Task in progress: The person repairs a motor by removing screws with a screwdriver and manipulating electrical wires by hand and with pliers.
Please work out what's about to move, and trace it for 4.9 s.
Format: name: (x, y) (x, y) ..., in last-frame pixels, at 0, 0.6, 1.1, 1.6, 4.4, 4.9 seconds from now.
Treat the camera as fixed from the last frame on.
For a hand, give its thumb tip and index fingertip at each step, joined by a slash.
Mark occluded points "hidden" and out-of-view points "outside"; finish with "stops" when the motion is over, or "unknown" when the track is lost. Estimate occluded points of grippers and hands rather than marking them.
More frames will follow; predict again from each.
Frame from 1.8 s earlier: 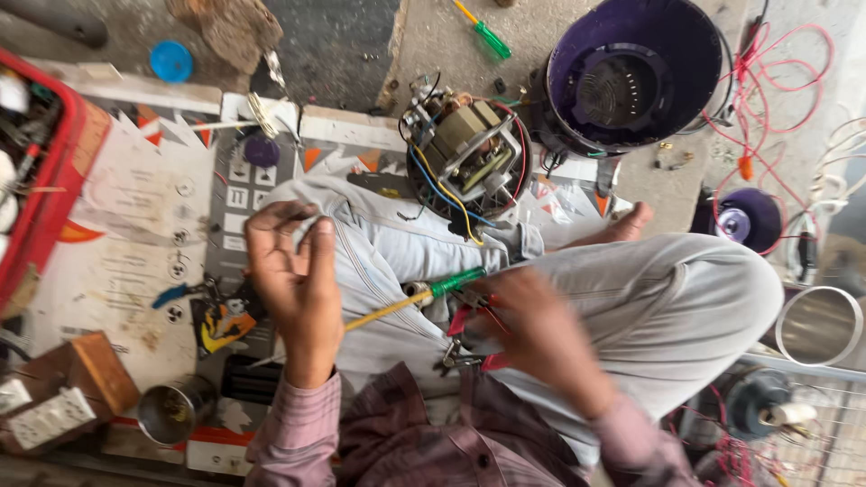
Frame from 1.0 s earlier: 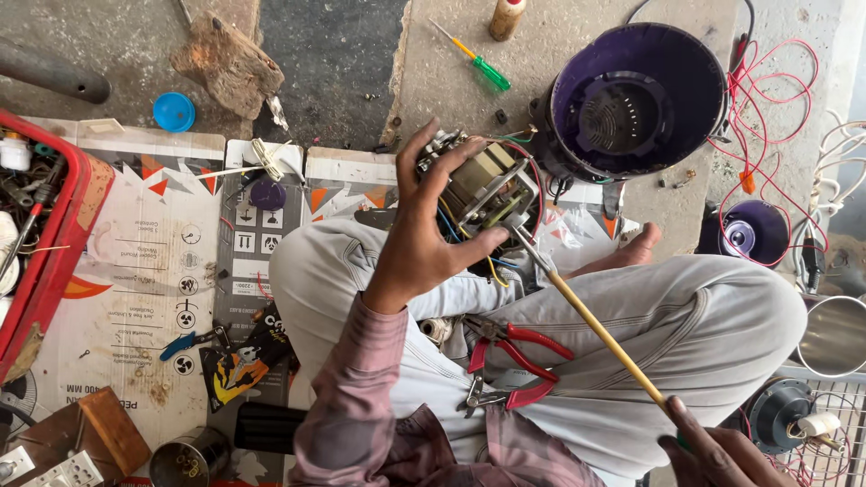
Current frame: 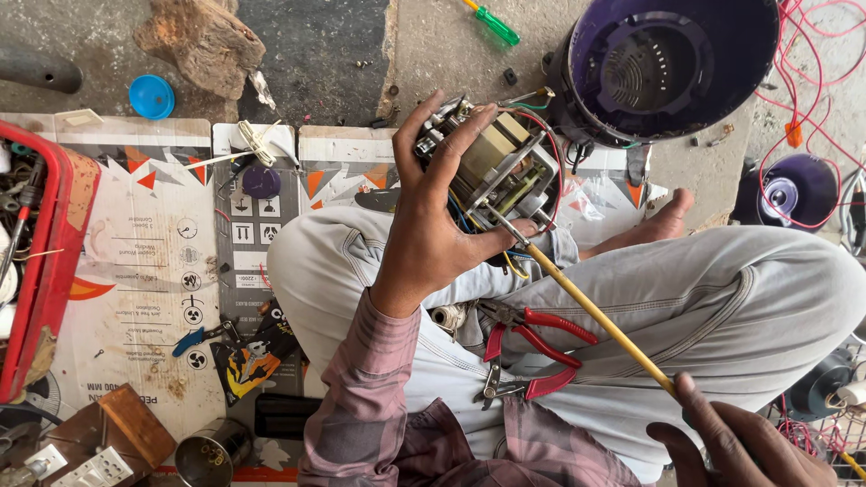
electric motor with wires: (495, 160) (487, 161) (484, 171) (488, 153) (476, 166) (485, 163)
long yellow screwdriver with green handle: (609, 329) (620, 325) (609, 333) (590, 148) hidden hidden
left hand: (534, 230)/(487, 115) (540, 221)/(481, 123) (515, 251)/(477, 122) (533, 181)/(476, 79) (482, 126)/(472, 115) (485, 124)/(482, 111)
right hand: (672, 428)/(685, 382) (695, 386)/(700, 369) (668, 402)/(663, 369) (548, 210)/(517, 214) unknown

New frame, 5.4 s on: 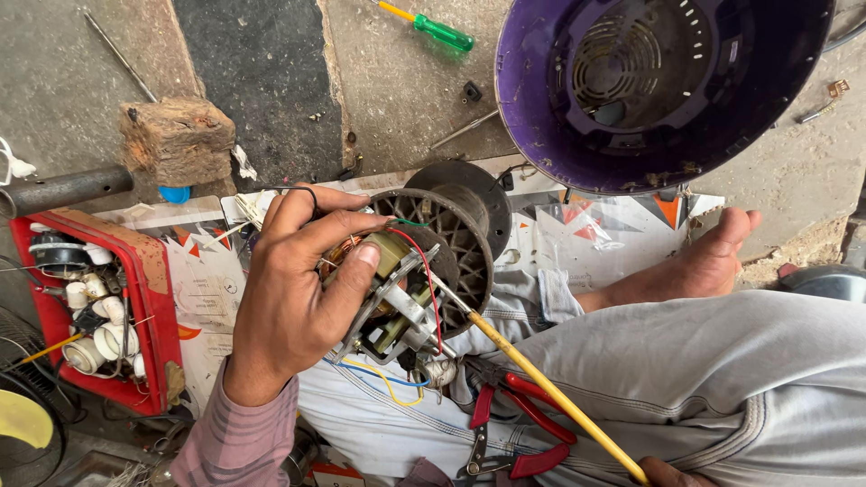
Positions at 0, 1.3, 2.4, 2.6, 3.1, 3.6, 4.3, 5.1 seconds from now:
electric motor with wires: (383, 287) (351, 292) (349, 292) (380, 268) (227, 341) (258, 211) (268, 235) (274, 238)
long yellow screwdriver with green handle: (568, 409) (457, 443) (392, 385) stops
red-handled pliers: (524, 394) (524, 394) (524, 394) (524, 394) (524, 394) (510, 382) (616, 418) (300, 294)
left hand: (369, 250)/(376, 220) (424, 422)/(339, 387) (339, 349)/(319, 308) (353, 316)/(354, 279) (201, 378)/(243, 275) (233, 282)/(261, 211) (224, 287)/(245, 212) (241, 281)/(252, 224)
right hand: (639, 455)/(633, 456) (426, 382)/(447, 319) (381, 324)/(377, 301) (409, 323)/(410, 294) (238, 461)/(181, 462) (488, 442)/(482, 419) (588, 483)/(604, 397) (290, 309)/(182, 287)

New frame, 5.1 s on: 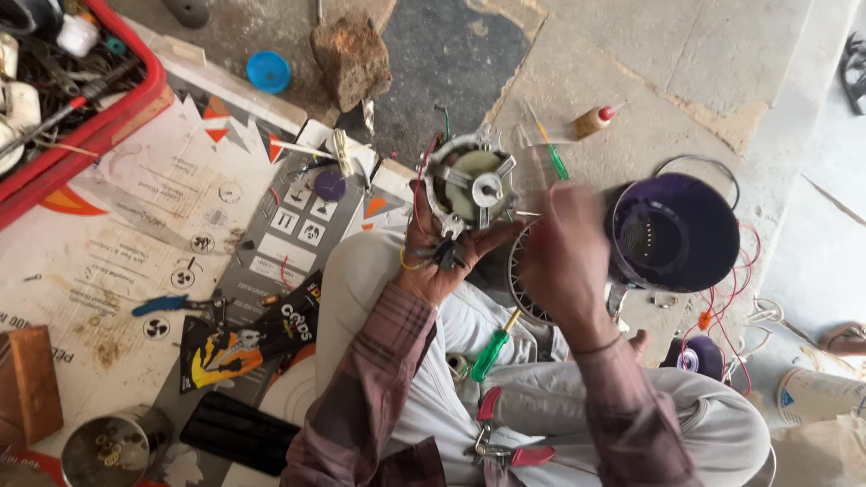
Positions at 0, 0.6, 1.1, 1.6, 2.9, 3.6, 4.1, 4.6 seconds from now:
electric motor with wires: (470, 183) (471, 195) (492, 199) (509, 224) (533, 256) (535, 266) (562, 254) (605, 254)
red-handled pliers: (541, 230) (515, 253) (615, 336) (611, 338) (533, 423) stops
left hand: (413, 187)/(473, 163) (425, 187)/(469, 167) (478, 241)/(479, 180) (494, 272)/(475, 160) (515, 311)/(503, 170) (520, 330)/(518, 190) (559, 319)/(542, 182) (585, 302)/(623, 196)
right hand: (554, 234)/(567, 178) (525, 288)/(490, 237) (610, 372)/(622, 350) (616, 375)/(626, 356) (570, 328)/(584, 317) (573, 339)/(584, 332) (613, 342)/(568, 345) (615, 351)/(593, 341)

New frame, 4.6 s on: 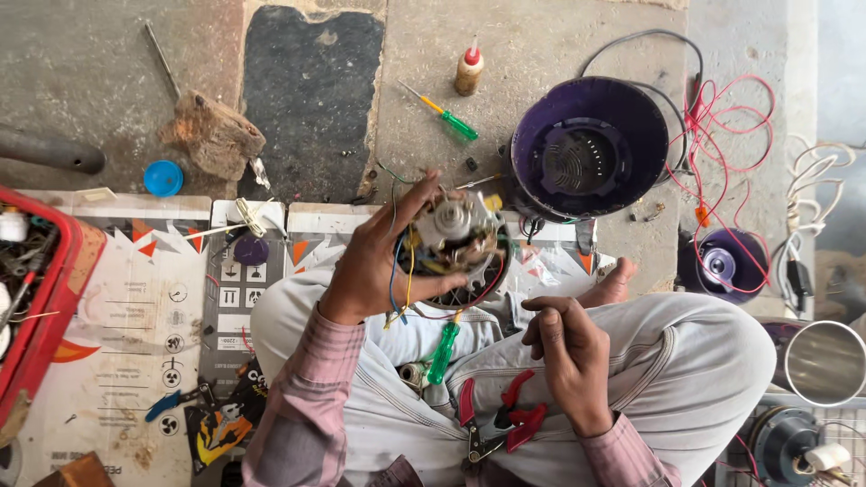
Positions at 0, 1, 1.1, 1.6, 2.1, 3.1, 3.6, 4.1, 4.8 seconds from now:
electric motor with wires: (453, 233) (447, 240) (447, 240) (447, 240) (447, 240) (476, 243) (468, 237) (464, 234) (479, 228)
left hand: (464, 285)/(433, 171) (284, 189)/(267, 160) (241, 169)/(221, 152) (349, 198)/(355, 187) (314, 185)/(314, 175) (484, 259)/(471, 210) (479, 246)/(474, 198) (470, 243)/(470, 198) (487, 234)/(507, 185)
right hand: (547, 311)/(528, 306) (553, 300)/(547, 291) (562, 291)/(559, 285) (575, 266)/(575, 266) (594, 280)/(593, 273) (549, 227)/(549, 215) (515, 225)/(518, 210) (513, 221)/(507, 210) (510, 221)/(526, 193)

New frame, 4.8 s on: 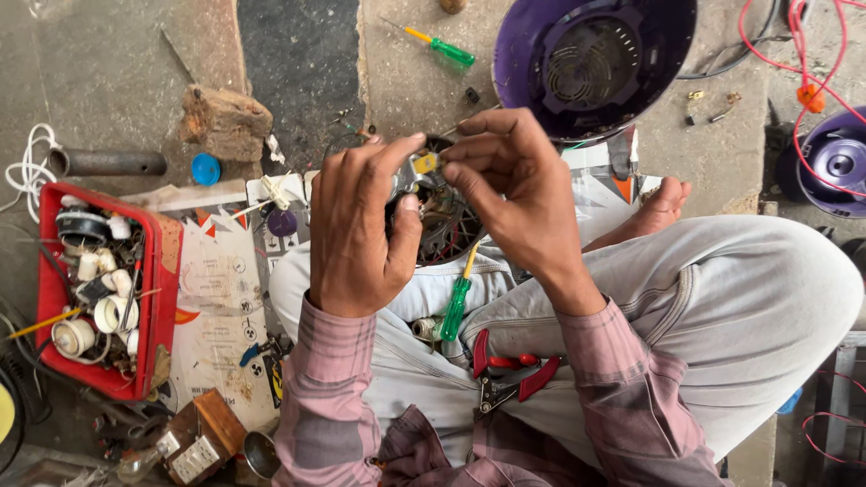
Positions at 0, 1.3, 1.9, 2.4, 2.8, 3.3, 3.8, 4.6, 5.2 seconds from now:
electric motor with wires: (422, 187) (406, 185) (405, 183) (404, 182) (404, 184) (405, 182) (411, 180) (420, 184) (417, 188)
left hand: (409, 201)/(412, 136) (415, 203)/(426, 123) (418, 202)/(423, 123) (418, 200)/(423, 129) (419, 203)/(421, 125) (419, 194)/(422, 143) (432, 187)/(423, 146) (448, 192)/(439, 152) (443, 197)/(443, 150)
right hand: (452, 172)/(470, 130) (448, 175)/(461, 153) (447, 175)/(464, 159) (454, 169)/(460, 152) (451, 174)/(456, 151) (474, 198)/(477, 139) (538, 199)/(561, 138) (467, 224)/(476, 209) (482, 214)/(486, 195)

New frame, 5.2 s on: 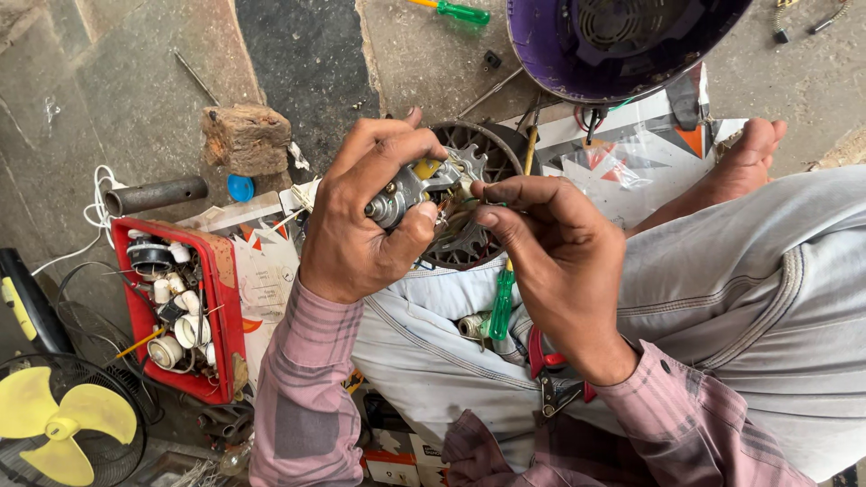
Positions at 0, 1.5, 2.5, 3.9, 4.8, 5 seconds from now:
electric motor with wires: (417, 192) (418, 194) (416, 201) (423, 200) (405, 217) (405, 217)
left hand: (437, 207)/(434, 148) (448, 205)/(443, 153) (444, 213)/(442, 159) (435, 220)/(414, 154) (214, 274)/(228, 216) (288, 275)/(278, 205)
right hand: (492, 213)/(493, 190) (479, 180)/(521, 170) (466, 174)/(493, 169) (464, 179)/(490, 160) (501, 253)/(507, 214) (444, 244)/(440, 184)

